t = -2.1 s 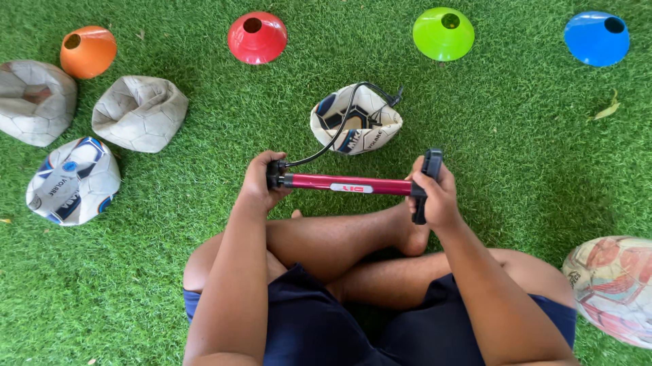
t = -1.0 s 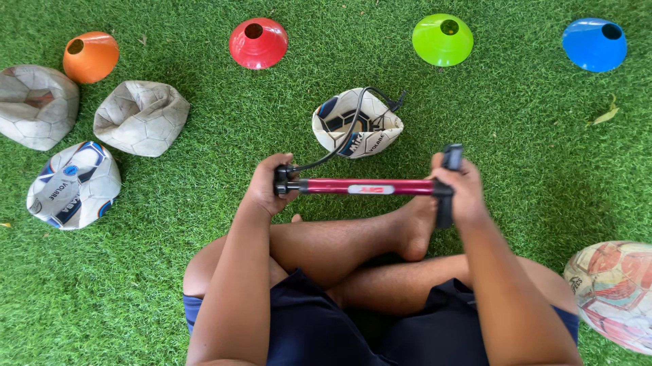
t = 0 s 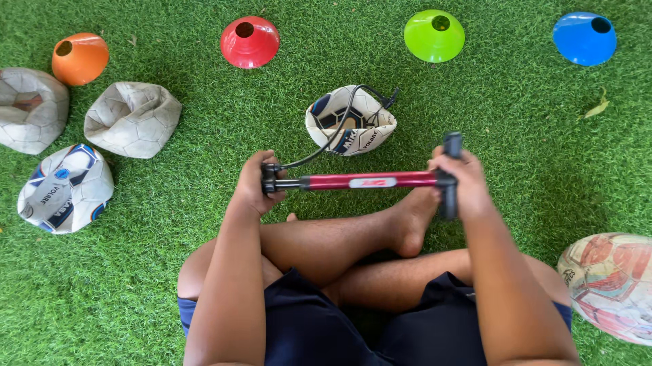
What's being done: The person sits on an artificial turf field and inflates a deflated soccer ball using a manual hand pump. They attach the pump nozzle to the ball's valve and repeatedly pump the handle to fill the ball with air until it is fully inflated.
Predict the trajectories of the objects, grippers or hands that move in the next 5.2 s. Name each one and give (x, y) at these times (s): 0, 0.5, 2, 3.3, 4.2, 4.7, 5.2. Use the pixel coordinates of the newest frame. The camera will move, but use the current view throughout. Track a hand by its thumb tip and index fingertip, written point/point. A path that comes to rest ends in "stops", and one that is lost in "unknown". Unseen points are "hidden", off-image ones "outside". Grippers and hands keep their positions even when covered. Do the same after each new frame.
red and black hand pump with hose: (359, 182) (362, 180) (359, 179) (384, 178) (384, 175) (336, 188) (385, 169)
left hand: (271, 151)/(271, 167) (262, 150)/(265, 165) (267, 146)/(271, 167) (265, 150)/(272, 165) (259, 150)/(266, 155) (268, 155)/(277, 161) (259, 146)/(261, 153)
right hand: (439, 162)/(437, 164) (448, 161)/(440, 164) (439, 164)/(440, 153) (513, 149)/(479, 145) (490, 148)/(473, 145) (402, 171)/(399, 170) (503, 149)/(485, 137)

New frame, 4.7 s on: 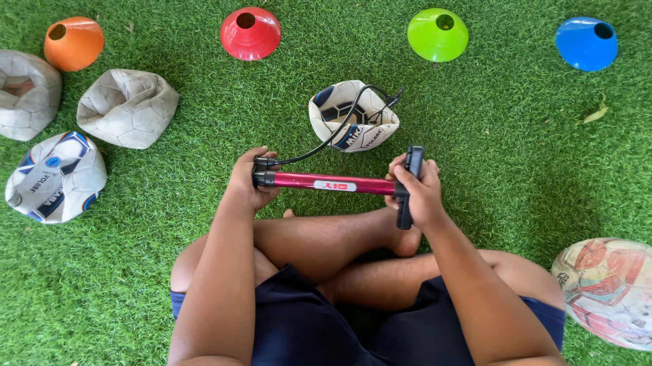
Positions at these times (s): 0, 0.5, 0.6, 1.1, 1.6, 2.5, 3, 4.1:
red and black hand pump with hose: (334, 184) (384, 166) (381, 166) (346, 179) (374, 173) (389, 171) (335, 179) (336, 183)
left hand: (266, 149)/(274, 155) (256, 139)/(258, 146) (258, 142)/(263, 147) (269, 144)/(279, 151) (260, 138)/(270, 145) (257, 138)/(261, 143) (260, 140)/(266, 152) (262, 141)/(269, 154)
right hand: (401, 169)/(398, 167) (503, 150)/(485, 137) (505, 150)/(484, 138) (418, 166)/(422, 151) (476, 159)/(473, 143) (491, 156)/(488, 143) (399, 169)/(400, 156) (399, 172)/(401, 168)

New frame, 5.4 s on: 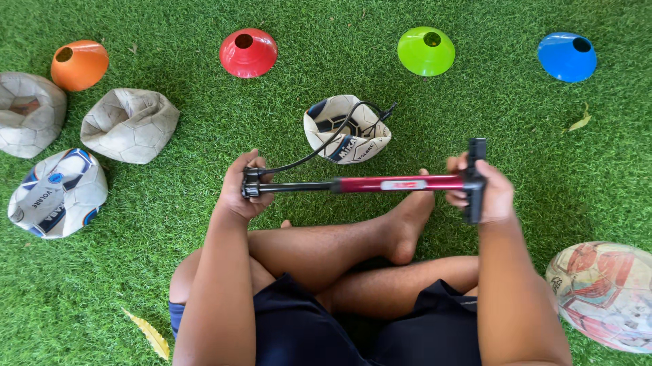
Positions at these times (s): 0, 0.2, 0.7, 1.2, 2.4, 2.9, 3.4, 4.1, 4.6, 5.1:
red and black hand pump with hose: (367, 185) (380, 184) (332, 198) (377, 182) (351, 187) (344, 192) (353, 186) (362, 179) (334, 192) (371, 183)
right hand: (480, 163)/(463, 168) (493, 158)/(474, 169) (408, 183)/(400, 192) (478, 158)/(464, 167) (444, 164)/(432, 176) (429, 171)/(419, 177) (451, 161)/(440, 172) (468, 156)/(454, 154) (405, 189)/(403, 168) (478, 173)/(469, 163)

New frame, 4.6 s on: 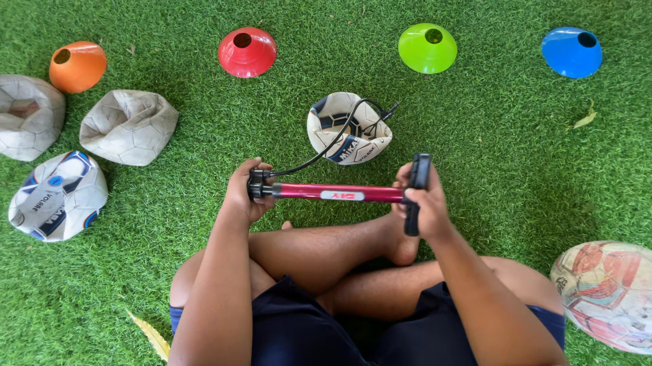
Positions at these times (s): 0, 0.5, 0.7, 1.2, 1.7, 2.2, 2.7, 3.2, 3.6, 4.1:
red and black hand pump with hose: (336, 193) (374, 184) (379, 188) (336, 196) (373, 189) (334, 200) (373, 181) (333, 195) (374, 181) (345, 188)
left hand: (258, 159)/(268, 168) (248, 155)/(259, 162) (262, 160)/(273, 168) (269, 162)/(281, 170) (254, 152)/(265, 160) (265, 157)/(275, 164) (247, 153)/(256, 158) (263, 159)/(274, 166) (250, 153)/(259, 161) (258, 160)/(268, 167)
right hand: (408, 191)/(406, 169) (483, 174)/(474, 164) (485, 181)/(478, 177) (405, 194)/(406, 190) (493, 156)/(469, 177) (412, 181)/(403, 195) (489, 156)/(468, 164) (415, 174)/(399, 179) (495, 149)/(475, 154) (432, 162)/(416, 172)

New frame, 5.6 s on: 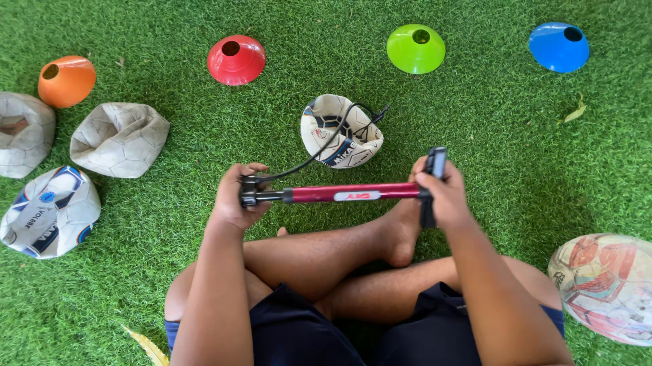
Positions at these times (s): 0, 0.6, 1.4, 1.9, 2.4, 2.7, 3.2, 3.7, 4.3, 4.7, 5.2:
red and black hand pump with hose: (341, 193) (337, 192) (366, 185) (329, 200) (374, 184) (346, 189) (345, 195) (352, 191) (358, 194) (352, 194) (328, 204)
left hand: (251, 172)/(262, 169) (246, 170)/(259, 171) (244, 170)/(255, 168) (258, 173)/(267, 176) (242, 168)/(252, 168) (245, 171)/(254, 172) (252, 170)/(268, 170) (246, 160)/(261, 168) (257, 164)/(262, 177) (246, 159)/(258, 178) (254, 163)/(265, 183)
right hand: (419, 175)/(420, 172) (421, 171)/(412, 168) (465, 160)/(457, 157) (390, 188)/(400, 174) (471, 163)/(471, 153) (427, 169)/(432, 166) (420, 183)/(418, 177) (462, 158)/(438, 173) (462, 169)/(451, 178) (449, 162)/(437, 175) (395, 189)/(397, 192)

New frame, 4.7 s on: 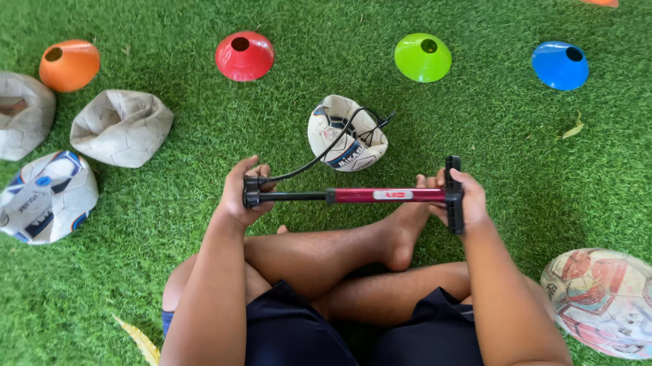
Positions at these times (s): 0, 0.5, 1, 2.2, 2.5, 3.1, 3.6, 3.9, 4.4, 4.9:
red and black hand pump with hose: (357, 195) (333, 204) (361, 195) (354, 197) (328, 209) (373, 194) (332, 200) (362, 178) (333, 184) (367, 180)
left hand: (254, 154)/(264, 174) (261, 159)/(271, 179) (246, 154)/(257, 175) (255, 154)/(266, 177) (259, 157)/(272, 180) (259, 153)/(270, 175) (262, 156)/(273, 177) (234, 150)/(245, 167) (246, 157)/(252, 169) (245, 152)/(247, 168)
right hand: (454, 170)/(441, 182) (402, 192)/(404, 196) (462, 172)/(456, 183) (448, 175)/(443, 185) (396, 201)/(402, 204) (470, 173)/(462, 184) (401, 180)/(396, 191) (469, 161)/(454, 157) (416, 170)/(409, 160) (483, 161)/(470, 153)

